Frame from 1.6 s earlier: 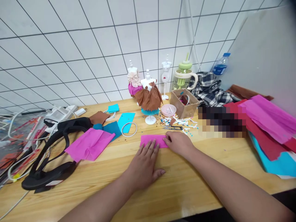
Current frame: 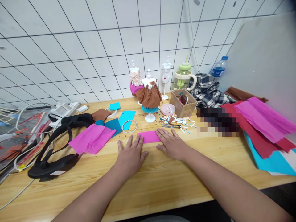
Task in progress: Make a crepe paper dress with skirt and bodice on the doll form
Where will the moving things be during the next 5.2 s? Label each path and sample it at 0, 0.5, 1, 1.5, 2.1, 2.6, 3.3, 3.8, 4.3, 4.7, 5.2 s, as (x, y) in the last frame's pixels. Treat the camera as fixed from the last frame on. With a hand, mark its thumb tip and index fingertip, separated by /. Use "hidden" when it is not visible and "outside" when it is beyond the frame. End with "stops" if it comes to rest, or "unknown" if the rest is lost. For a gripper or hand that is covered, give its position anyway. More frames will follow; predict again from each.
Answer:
folded magenta crepe paper strip: (149, 137) (150, 139) (151, 140) (153, 138) (154, 136) (150, 135) (152, 136) (154, 151) (163, 159) (160, 138) (156, 145)
left hand: (147, 151)/(145, 139) (144, 143)/(146, 143) (143, 143)/(144, 144) (144, 138)/(140, 143) (160, 159)/(156, 141) (159, 159)/(152, 141) (150, 151)/(150, 139) (145, 152)/(148, 151) unknown
right hand: (157, 146)/(155, 132) (159, 143)/(153, 135) (161, 141)/(157, 142) (160, 136)/(161, 137) (160, 136)/(161, 137) (153, 151)/(148, 137) (163, 142)/(160, 131) (159, 138)/(152, 135) (158, 158)/(155, 157) (161, 132)/(158, 130) (157, 146)/(152, 138)

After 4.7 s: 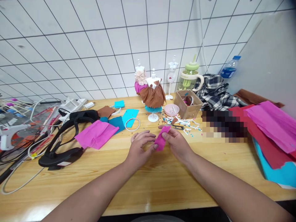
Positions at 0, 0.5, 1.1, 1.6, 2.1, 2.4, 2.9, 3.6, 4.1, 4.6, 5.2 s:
folded magenta crepe paper strip: (162, 138) (157, 145) (158, 146) (172, 140) (178, 145) (156, 124) (150, 112) (154, 114) (158, 116) (154, 114) (146, 129)
doll form with brown and blue skirt: (154, 96) (154, 96) (154, 96) (154, 96) (149, 104) (151, 117) (145, 121) (146, 124) (144, 124) (145, 134) (144, 140)
left hand: (158, 145)/(157, 141) (151, 144)/(155, 144) (150, 145)/(153, 147) (145, 77)/(142, 67) (155, 79)/(156, 80) (156, 91)/(160, 91) (148, 80)/(162, 90) (154, 108)/(157, 88) (148, 110)/(151, 93) (138, 120)/(148, 103) (141, 140)/(151, 116)
right hand: (162, 133)/(160, 130) (158, 146)/(153, 137) (156, 145)/(152, 141) (173, 134)/(171, 137) (181, 136)/(180, 140) (159, 116)/(155, 120) (155, 105)/(153, 109) (156, 108)/(155, 109) (162, 117)/(162, 119) (162, 108)/(161, 109) (152, 116)/(152, 117)

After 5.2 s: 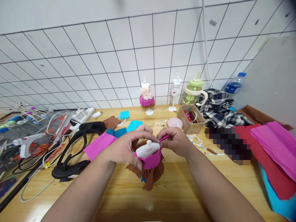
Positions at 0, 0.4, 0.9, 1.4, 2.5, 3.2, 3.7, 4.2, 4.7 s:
folded magenta crepe paper strip: (152, 160) (149, 155) (146, 148) (148, 156) (140, 159) (136, 158) (138, 160) (141, 166) (138, 163)
doll form with brown and blue skirt: (148, 165) (148, 164) (147, 155) (147, 161) (143, 171) (139, 176) (139, 174) (142, 175) (140, 170)
left hand: (147, 175)/(156, 145) (141, 162)/(136, 133) (146, 163)/(143, 126) (148, 159)/(149, 135) (147, 161)/(144, 148) (142, 161)/(139, 149) (142, 160)/(139, 136) (145, 165)/(141, 130) (143, 160)/(138, 132)
right hand: (157, 147)/(157, 144) (156, 147)/(156, 143) (148, 147)/(149, 146) (152, 154)/(148, 153) (152, 158)/(154, 150) (142, 162)/(143, 164) (147, 163)/(150, 152) (143, 163)/(141, 152) (141, 163)/(140, 149)

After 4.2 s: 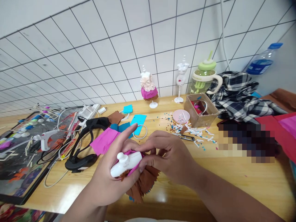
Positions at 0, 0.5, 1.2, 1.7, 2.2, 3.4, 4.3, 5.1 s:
folded magenta crepe paper strip: (135, 168) (132, 164) (122, 170) (137, 162) (133, 163) (133, 162) (135, 154) (133, 150)
doll form with brown and blue skirt: (138, 176) (136, 170) (128, 164) (135, 159) (135, 159) (139, 164) (133, 156) (138, 153)
left hand: (141, 165)/(134, 126) (139, 159)/(132, 128) unknown
right hand: (138, 164)/(134, 152) (136, 163)/(135, 148) (129, 183)/(129, 166) (139, 157)/(139, 161) (133, 168)/(135, 157) (135, 163)/(139, 164) (142, 159)/(133, 157) (141, 154)/(138, 140)

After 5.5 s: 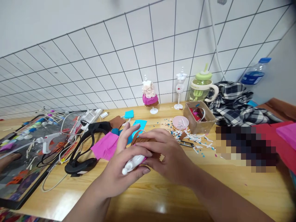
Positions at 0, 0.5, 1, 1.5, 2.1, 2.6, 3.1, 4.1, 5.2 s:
folded magenta crepe paper strip: (144, 160) (141, 147) (139, 147) (158, 123) (169, 128) (162, 134) (153, 135) (153, 144) (151, 149)
doll form with brown and blue skirt: (142, 152) (142, 139) (137, 138) (150, 127) (166, 144) (162, 150) (154, 153) (159, 164) (156, 163)
left hand: (149, 167)/(149, 154) (140, 154)/(141, 142) (134, 153)/(136, 146) (139, 152)/(123, 138) (150, 132)/(153, 120) (163, 136)/(160, 125) (158, 137)/(154, 125) (164, 143)/(163, 139) (150, 155)/(154, 135)
right hand: (142, 159)/(136, 148) (149, 157)/(146, 148) (148, 157)/(142, 149) (170, 129)/(171, 124) (174, 124)/(177, 124) (165, 128)/(165, 126) (161, 135)/(161, 130) (161, 141)/(161, 142) (158, 138)/(158, 142)

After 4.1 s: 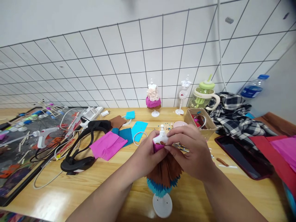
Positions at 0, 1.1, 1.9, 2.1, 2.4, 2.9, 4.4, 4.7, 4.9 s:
folded magenta crepe paper strip: (158, 147) (156, 152) (149, 166) (150, 171) (150, 174) (148, 181) (149, 123) (130, 129) (134, 137)
doll form with brown and blue skirt: (164, 168) (161, 166) (148, 168) (150, 170) (151, 171) (155, 171) (156, 132) (133, 148) (134, 155)
left hand: (169, 147)/(167, 143) (156, 158)/(160, 138) (145, 181)/(148, 161) (152, 196)/(151, 168) (153, 200)/(150, 170) (154, 193)/(158, 182) (155, 127)/(148, 112) (129, 133)/(132, 125) (132, 140)/(136, 132)
right hand: (167, 145)/(167, 146) (163, 142)/(163, 145) (155, 165)/(155, 161) (154, 169)/(157, 168) (154, 181)/(157, 173) (154, 184)/(161, 156) (161, 145)/(160, 145) (180, 140)/(180, 142) (182, 142)/(182, 144)

